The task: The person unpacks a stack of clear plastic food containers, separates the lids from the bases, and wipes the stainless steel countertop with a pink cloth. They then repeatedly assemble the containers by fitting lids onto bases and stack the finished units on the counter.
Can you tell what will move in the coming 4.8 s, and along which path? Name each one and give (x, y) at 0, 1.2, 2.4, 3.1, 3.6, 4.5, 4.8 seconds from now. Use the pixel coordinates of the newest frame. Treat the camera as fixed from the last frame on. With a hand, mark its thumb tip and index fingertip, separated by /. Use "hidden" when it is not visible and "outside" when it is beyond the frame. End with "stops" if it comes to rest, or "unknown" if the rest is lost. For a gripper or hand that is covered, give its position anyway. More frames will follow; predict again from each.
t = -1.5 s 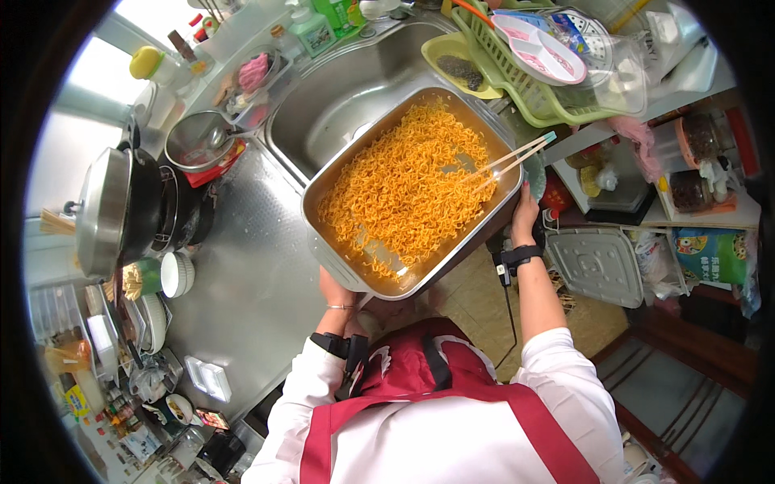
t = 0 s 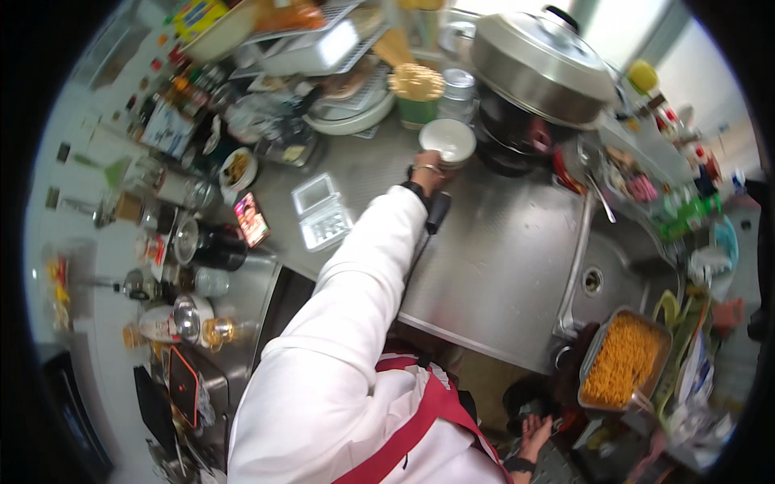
stack of white bowls: (447, 142) (141, 361) (212, 267) (191, 279) stops
left hand: (439, 151)/(441, 149) (155, 366)/(154, 356) (201, 272)/(201, 273) (127, 290)/(125, 283) (144, 429)/(139, 423) (228, 482)/(233, 475) (229, 483)/(228, 478)
right hand: (553, 415)/(547, 413) (407, 380)/(409, 376) (367, 341)/(372, 350) (361, 223)/(360, 227) (383, 230)/(387, 235) (287, 414)/(292, 413) (270, 425)/(274, 425)

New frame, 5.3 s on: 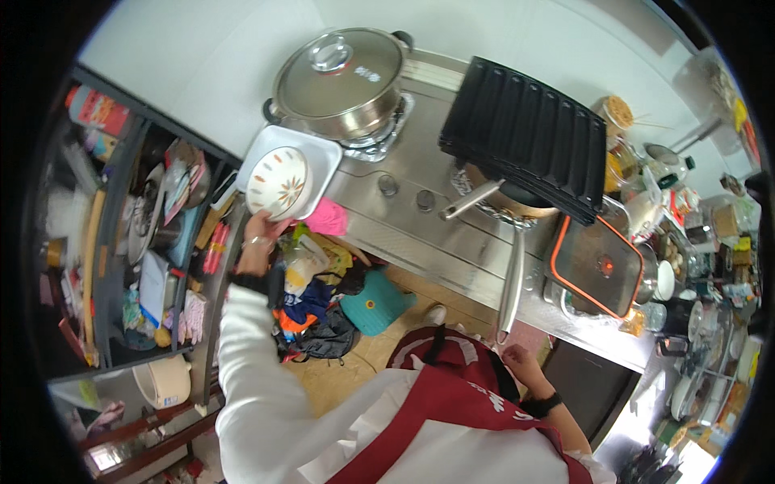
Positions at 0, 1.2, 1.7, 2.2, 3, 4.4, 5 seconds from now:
floral-patterned bowl: (279, 183) (286, 160) (286, 160) (286, 160) hidden hidden hidden
pink cloth: (326, 218) (325, 218) (421, 313) (450, 321) outside (630, 431) (620, 456)
left hand: (269, 211)/(275, 202) (279, 209)/(281, 209) (282, 201)/(285, 207) (296, 219)/(295, 225) (615, 462)/(614, 462) (610, 413)/(609, 411) (606, 417)/(605, 415)
right hand: (504, 359)/(505, 354) (339, 239)/(335, 230) (444, 315)/(440, 311) (486, 343)/(480, 337) outside (624, 429)/(632, 424) (615, 453)/(621, 450)

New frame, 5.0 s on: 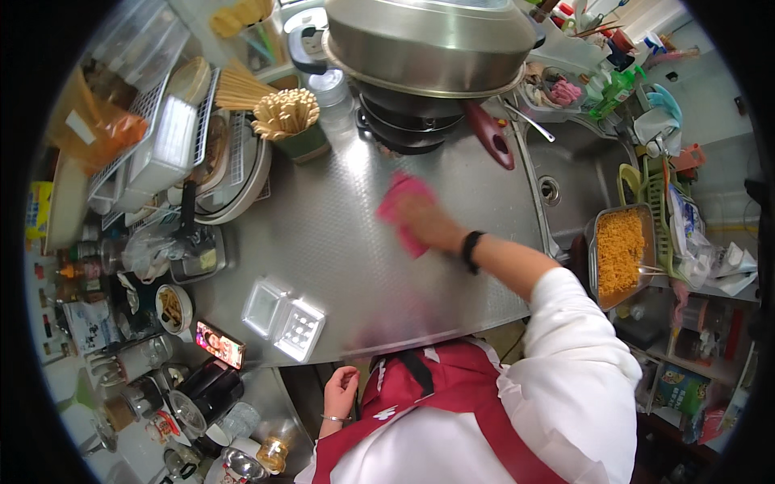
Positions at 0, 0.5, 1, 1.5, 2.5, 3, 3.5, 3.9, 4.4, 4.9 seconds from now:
pink cloth: (408, 211) (467, 281) (503, 182) (463, 284) (335, 325) (524, 281) (536, 171) (551, 89) stops
stack of clear clamshell containers: (283, 319) (283, 319) (283, 319) (283, 319) (271, 359) (359, 290) (380, 288) (389, 273) (439, 272) (444, 301)
left hand: (356, 378)/(355, 372) (378, 355)/(377, 348) (378, 358)/(378, 350) (316, 364)/(333, 373) (290, 387)/(288, 381) (344, 328)/(344, 319) (363, 332)/(362, 322) (367, 318)/(358, 308) (412, 300)/(400, 296) (451, 329)/(449, 323)
right hand: (408, 223)/(397, 210) (469, 295)/(466, 272) (500, 190)/(511, 173) (456, 304)/(450, 282) (342, 352)/(323, 343) (527, 282)/(530, 266) (562, 145)/(563, 155) (531, 140)/(531, 131) (452, 287)/(454, 275) (469, 292)/(460, 291)

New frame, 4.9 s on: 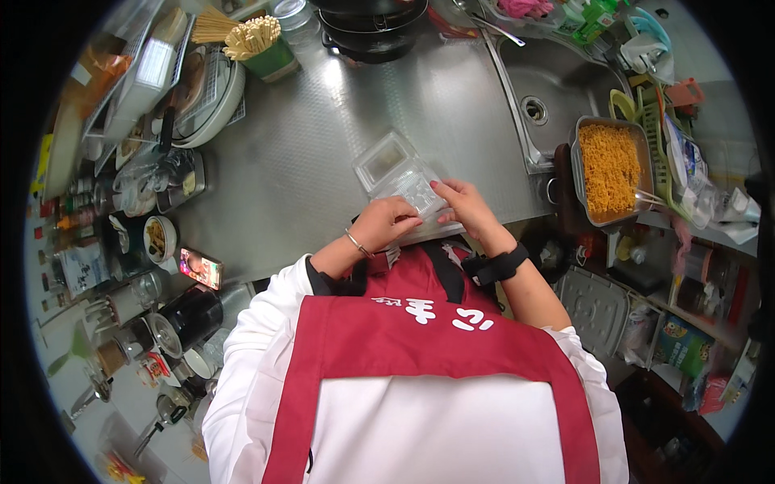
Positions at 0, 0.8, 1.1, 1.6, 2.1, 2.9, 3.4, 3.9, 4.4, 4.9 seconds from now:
stack of clear clamshell containers: (397, 179) (411, 194) stops
thin stack of clear clamshell containers: hidden (388, 188) (399, 174) (393, 178) (396, 175) (418, 175) (499, 167) (515, 187) (507, 154) (490, 160)
clear clamshell container: hidden hidden hidden hidden hidden (393, 159) (401, 97) (466, 78) (457, 91) (457, 91)
left hand: (417, 223)/(415, 218) (393, 185)/(390, 187) (415, 196)/(414, 189) (416, 198)/(418, 192) (425, 224)/(425, 203) (403, 180)/(405, 176) (443, 110)/(437, 103) (497, 101)/(480, 88) (531, 177)/(532, 180) (511, 186)/(510, 190)
right hand: (434, 183)/(428, 187) (440, 189)/(458, 166) (411, 217)/(403, 201) (423, 207)/(405, 204) (435, 197)/(411, 199) (437, 188)/(433, 174) (522, 193)/(519, 185) (534, 211)/(535, 203) (534, 192)/(527, 180) (521, 197)/(505, 193)

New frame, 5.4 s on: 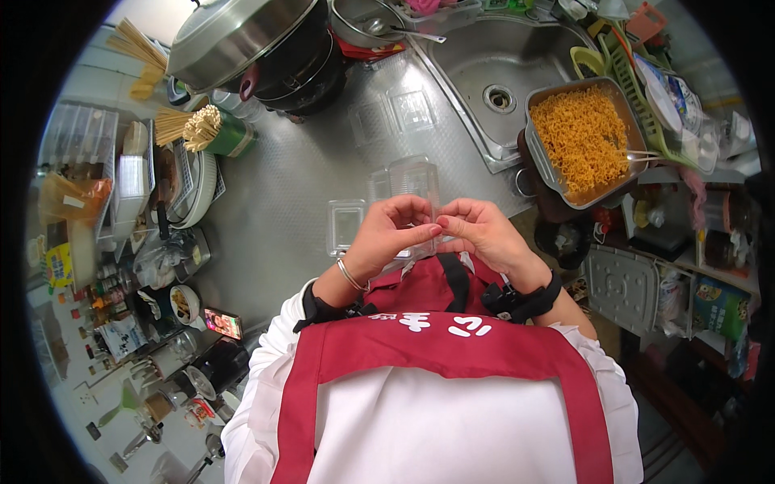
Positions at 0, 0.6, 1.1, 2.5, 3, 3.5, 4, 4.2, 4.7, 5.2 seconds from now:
thin stack of clear clamshell containers: (406, 189) (409, 190) (399, 185) (386, 181) (455, 155) (474, 185) (471, 190) (474, 192) (469, 195) (467, 194)
clear clamshell container: (392, 116) (392, 116) (392, 116) (392, 116) (392, 116) (392, 116) (392, 116) (392, 116) (411, 111) (403, 110)
clear clamshell container: hidden hidden hidden hidden (340, 151) (338, 131) (358, 125) stops
left hand: (436, 228)/(434, 216) (431, 227)/(436, 214) (437, 238)/(433, 209) (414, 220)/(417, 196) (345, 170)/(344, 171) (381, 118)/(372, 118) (411, 108)/(395, 116) (416, 111)/(397, 110) (423, 140)/(417, 125) (419, 128)/(412, 113)
right hand: (446, 216)/(435, 217) (446, 216)/(434, 216) (440, 210)/(429, 211) (425, 197)/(415, 197) (488, 175)/(482, 167) (512, 207)/(507, 197) (508, 210)/(502, 202) (510, 213)/(503, 204) (506, 215)/(501, 206) (500, 215)/(498, 206)

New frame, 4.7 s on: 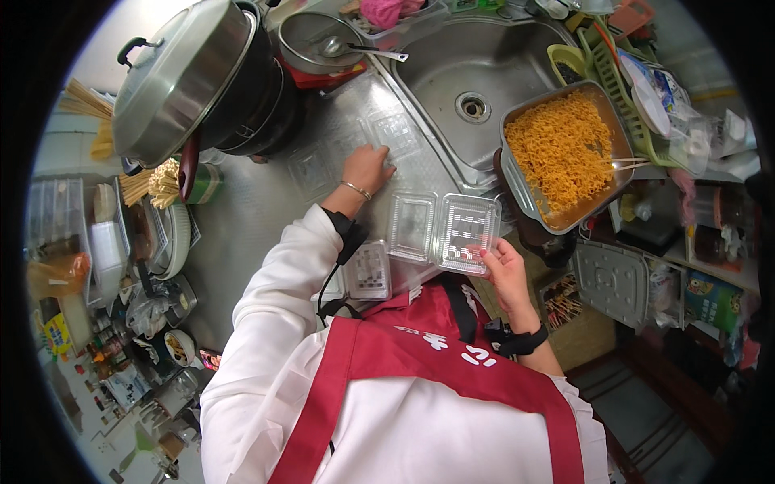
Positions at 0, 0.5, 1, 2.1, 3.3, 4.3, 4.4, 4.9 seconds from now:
thin stack of clear clamshell containers: (443, 231) (441, 232) (401, 227) (372, 242) (409, 202) (414, 215) (414, 217) (355, 236)
clear clamshell container: hidden hidden hidden hidden (233, 213) (285, 191) (284, 192) (253, 217)
left hand: (392, 169)/(385, 152) (386, 160)/(377, 144) (410, 257)/(411, 241) (373, 279)/(381, 265) (267, 212)/(263, 215) (323, 155)/(311, 167) (320, 154)/(308, 165) (207, 190)/(180, 178)
right hand: (484, 250)/(478, 239) (477, 253)/(474, 241) (408, 265)/(418, 241) (386, 265)/(389, 266) (450, 225)/(446, 213) (452, 237)/(449, 229) (451, 237)/(448, 230) (387, 251)/(392, 242)

